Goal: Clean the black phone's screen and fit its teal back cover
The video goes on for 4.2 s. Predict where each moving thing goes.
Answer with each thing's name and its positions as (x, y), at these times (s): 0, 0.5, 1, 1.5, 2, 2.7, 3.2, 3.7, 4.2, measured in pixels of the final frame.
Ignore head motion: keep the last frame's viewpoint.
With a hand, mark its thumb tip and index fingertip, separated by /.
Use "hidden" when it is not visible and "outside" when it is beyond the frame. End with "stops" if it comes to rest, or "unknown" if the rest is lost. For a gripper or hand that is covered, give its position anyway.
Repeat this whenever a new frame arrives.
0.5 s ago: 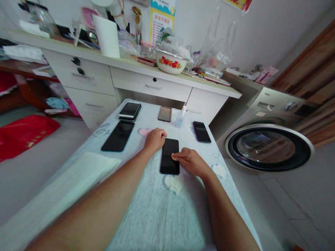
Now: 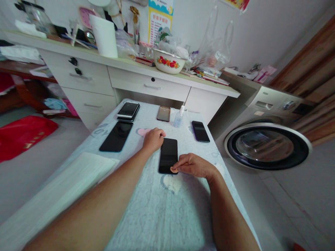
small orange cleaning cloth: (173, 169) (176, 150) (178, 160) (180, 170) (177, 155) (173, 159) (167, 168) (170, 155) (165, 161)
right hand: (175, 171)/(172, 172) (178, 151)/(173, 151) (180, 160)/(176, 161) (181, 171)/(178, 173) (179, 156)/(174, 155) (176, 160)/(170, 163) (171, 168)/(164, 174) (172, 157)/(168, 158) (169, 161)/(163, 163)

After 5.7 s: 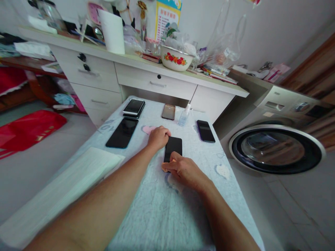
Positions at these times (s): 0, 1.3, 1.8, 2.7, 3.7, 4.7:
small orange cleaning cloth: (164, 168) (172, 154) (167, 159) (173, 172) (168, 172) (175, 171)
right hand: (170, 168)/(165, 173) (176, 155)/(171, 156) (171, 161)/(168, 163) (178, 174)/(172, 176) (175, 175)/(170, 178) (179, 174)/(177, 177)

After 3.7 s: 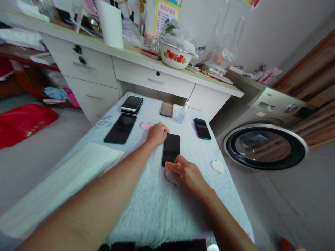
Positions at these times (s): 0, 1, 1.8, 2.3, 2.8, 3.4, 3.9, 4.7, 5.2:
small orange cleaning cloth: (167, 167) (174, 166) (168, 165) (177, 165) (178, 165) (168, 164) (162, 164) (180, 162) (164, 160)
right hand: (173, 169)/(169, 172) (178, 168)/(175, 171) (173, 169)/(169, 170) (182, 169)/(176, 167) (182, 168)/(178, 168) (172, 168)/(170, 170) (167, 166)/(163, 166) (183, 164)/(179, 165) (167, 163)/(165, 165)

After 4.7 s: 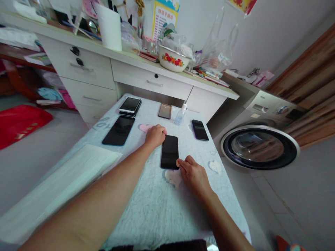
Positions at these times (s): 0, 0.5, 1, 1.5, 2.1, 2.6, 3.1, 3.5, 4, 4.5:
small orange cleaning cloth: (178, 163) (162, 162) (168, 151) (171, 154) (171, 154) (175, 145) (178, 143) (176, 158) (172, 170) (179, 146)
right hand: (181, 165)/(177, 166) (165, 164)/(163, 166) (171, 153)/(167, 153) (174, 156)/(170, 157) (176, 156)/(170, 156) (177, 145)/(174, 145) (178, 143)/(176, 145) (178, 160)/(175, 161) (177, 171)/(171, 177) (181, 148)/(177, 145)

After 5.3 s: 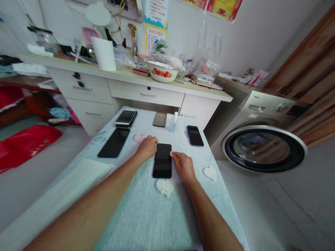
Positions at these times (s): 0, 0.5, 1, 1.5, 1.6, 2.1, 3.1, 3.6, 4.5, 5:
black phone: (163, 160) (162, 161) (166, 160) (175, 153) (177, 152) (195, 143) (196, 136) stops
small orange cleaning cloth: (171, 154) (170, 157) (179, 176) (186, 171) (189, 169) (205, 156) (205, 147) (206, 151) (202, 150) (202, 151)
left hand: (152, 145)/(157, 145) (155, 159)/(160, 151) (159, 157)/(159, 149) (168, 150)/(168, 144) (171, 149)/(170, 143) (190, 140)/(189, 135) (191, 137)/(192, 135) unknown
right hand: (174, 156)/(170, 153) (172, 157)/(168, 155) (173, 155)/(171, 157) (184, 149)/(182, 150) (186, 148)/(185, 149) (202, 140)/(201, 142) (202, 133)/(202, 136) (206, 137)/(205, 139) stops

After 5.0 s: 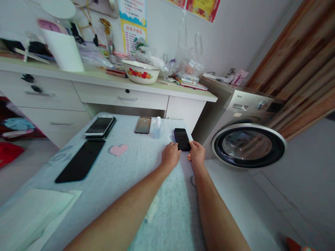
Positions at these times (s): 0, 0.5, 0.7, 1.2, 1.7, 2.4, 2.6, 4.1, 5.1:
small orange cleaning cloth: (189, 157) (189, 157) (192, 157) (169, 172) (150, 164) (151, 165) (150, 166) (150, 163) (153, 161)
black phone with teal cover: (81, 160) (81, 160) (81, 160) (81, 160) (80, 161) (92, 162) (104, 163) (142, 178) (141, 180)
left hand: (180, 152)/(178, 147) (178, 151)/(178, 148) (175, 153)/(176, 146) (151, 164)/(153, 160) (90, 167)/(85, 160) (100, 167)/(90, 158) (111, 170)/(103, 159) (145, 196)/(141, 178) (164, 132)/(158, 121)
right hand: (191, 141)/(189, 142) (191, 141)/(190, 142) (194, 142)/(193, 142) (166, 153)/(165, 152) (150, 164)/(149, 163) (150, 165)/(149, 164) (150, 165)/(149, 165) (153, 165)/(149, 162) (156, 161)/(152, 161)

